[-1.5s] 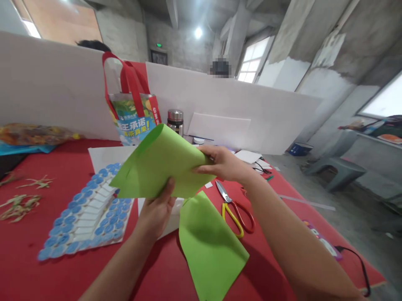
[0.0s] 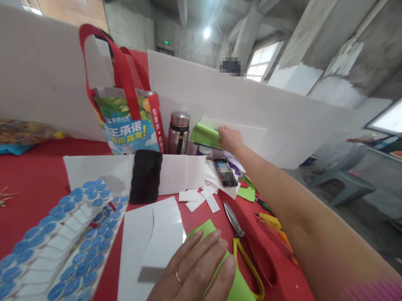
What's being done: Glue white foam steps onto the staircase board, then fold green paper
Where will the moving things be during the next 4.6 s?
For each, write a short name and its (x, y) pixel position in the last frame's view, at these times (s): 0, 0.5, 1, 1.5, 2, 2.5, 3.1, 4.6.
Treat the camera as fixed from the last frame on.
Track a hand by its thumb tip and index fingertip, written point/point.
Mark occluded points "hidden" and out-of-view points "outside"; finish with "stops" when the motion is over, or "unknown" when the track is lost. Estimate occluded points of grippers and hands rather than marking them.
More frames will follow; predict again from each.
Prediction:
large green paper sheet: (206, 135) (207, 143) (218, 148) stops
folded green paper sheet: (226, 268) (226, 268) (226, 268) (221, 276) outside outside outside outside
white foam staircase board: (152, 247) (152, 247) (152, 247) (152, 247) (160, 246) (180, 250) (187, 239) (61, 260)
left hand: (216, 290)/(234, 273) (221, 292)/(233, 263) (149, 235)/(143, 204) (144, 270)/(134, 234) (149, 295)/(144, 260) (132, 285)/(132, 274) (165, 240)/(160, 267) (127, 264)/(132, 239)
right hand: (223, 139)/(220, 134) (218, 139)/(219, 127) outside/(199, 261) outside outside outside (247, 300)/outside outside

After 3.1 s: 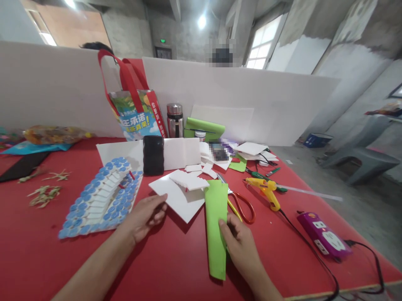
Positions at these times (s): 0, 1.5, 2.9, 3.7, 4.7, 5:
folded green paper sheet: (217, 226) (227, 225) (196, 172) (208, 203) (200, 195) (198, 195)
white foam staircase board: (182, 192) (106, 191) stops
left hand: (167, 192)/(163, 205) (143, 203)/(145, 192) (178, 185)/(178, 174) (185, 184)/(179, 165) (186, 186)/(182, 175) (184, 185)/(181, 175)
right hand: (219, 219)/(224, 234) (233, 221)/(233, 233) unknown

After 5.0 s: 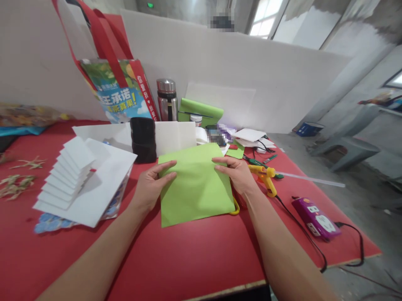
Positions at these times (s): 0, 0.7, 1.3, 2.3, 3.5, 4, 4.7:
folded green paper sheet: (195, 183) (193, 178) (194, 175) (199, 198) (197, 199) (197, 199) (194, 203)
left hand: (179, 173)/(175, 162) (170, 168)/(172, 165) (153, 156)/(176, 161) (194, 188)/(196, 182) (192, 181)/(197, 177) (192, 180)/(198, 179) (182, 175)/(193, 179)
right hand: (215, 168)/(214, 160) (218, 165)/(216, 162) (221, 157)/(223, 161) (203, 168)/(199, 170) (202, 167)/(201, 172) (202, 167)/(200, 171) (203, 167)/(203, 179)

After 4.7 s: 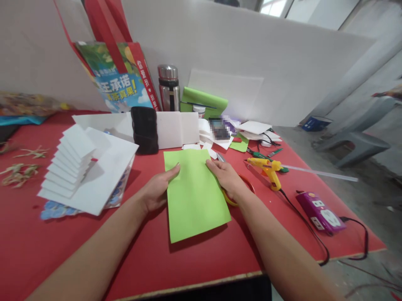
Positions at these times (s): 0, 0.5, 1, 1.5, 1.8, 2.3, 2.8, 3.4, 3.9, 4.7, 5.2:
folded green paper sheet: (195, 194) (192, 189) (189, 188) (187, 196) (186, 197) (184, 200) stops
left hand: (184, 167)/(195, 171) (180, 166)/(190, 170) (182, 165)/(183, 170) (176, 173)/(171, 156) (175, 174)/(167, 156) (172, 174)/(166, 161) (178, 172)/(181, 160) (191, 185)/(185, 169) (186, 190)/(184, 170) (187, 189)/(187, 169) (187, 184)/(185, 168)
right hand: (205, 159)/(205, 171) (200, 169)/(202, 170) (201, 168)/(199, 167) (202, 179)/(200, 172) (204, 182)/(206, 174) (182, 186)/(199, 167) (183, 187)/(199, 167) (188, 188)/(198, 167) (157, 206)/(166, 178) (166, 191)/(182, 169) (185, 179)/(199, 163)

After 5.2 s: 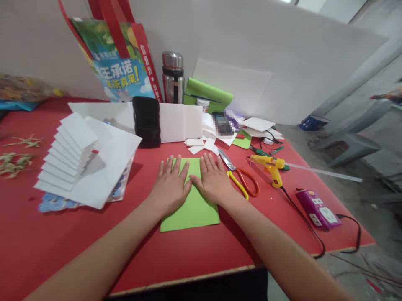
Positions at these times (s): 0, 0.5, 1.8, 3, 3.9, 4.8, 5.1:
folded green paper sheet: (190, 196) (190, 196) (190, 196) (190, 196) (188, 195) (186, 195) (182, 184)
left hand: (190, 179)/(187, 163) (191, 179)/(187, 163) (190, 178)/(187, 162) (189, 179)/(186, 162) (185, 172)/(182, 157) (192, 182)/(201, 169) (203, 196)/(202, 173)
right hand: (189, 174)/(201, 158) (192, 176)/(202, 158) (202, 244)/(218, 197) (191, 231)/(205, 189) (199, 173)/(206, 178) (212, 202)/(196, 198) (210, 186)/(195, 182)

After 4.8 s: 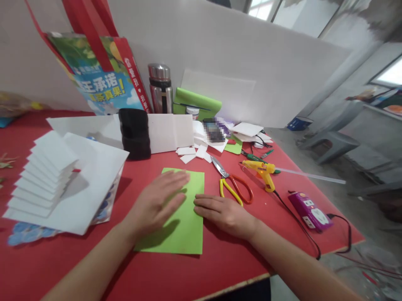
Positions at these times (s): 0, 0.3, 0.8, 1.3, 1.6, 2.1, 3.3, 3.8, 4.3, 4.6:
folded green paper sheet: (179, 212) (174, 199) (174, 199) (174, 199) (174, 199) (174, 199) (174, 199) (174, 199) (174, 199) (178, 203)
green utility knife: (258, 161) (258, 161) (258, 161) (258, 161) (258, 161) (258, 161) (259, 160) (262, 185) (270, 235) (238, 230)
left hand: (184, 197)/(193, 181) (198, 209)/(195, 184) (202, 223)/(199, 194) (202, 225)/(203, 196) (211, 241)/(204, 197) (213, 236)/(204, 214) (209, 242)/(207, 200) (189, 240)/(202, 207) (187, 239)/(201, 220) (187, 237)/(202, 227)
right hand: (207, 215)/(191, 212) (204, 198)/(189, 195) (199, 194)/(192, 182) (195, 178)/(192, 166) (191, 182)/(187, 169) (189, 178)/(185, 166) (269, 167)/(265, 168) unknown

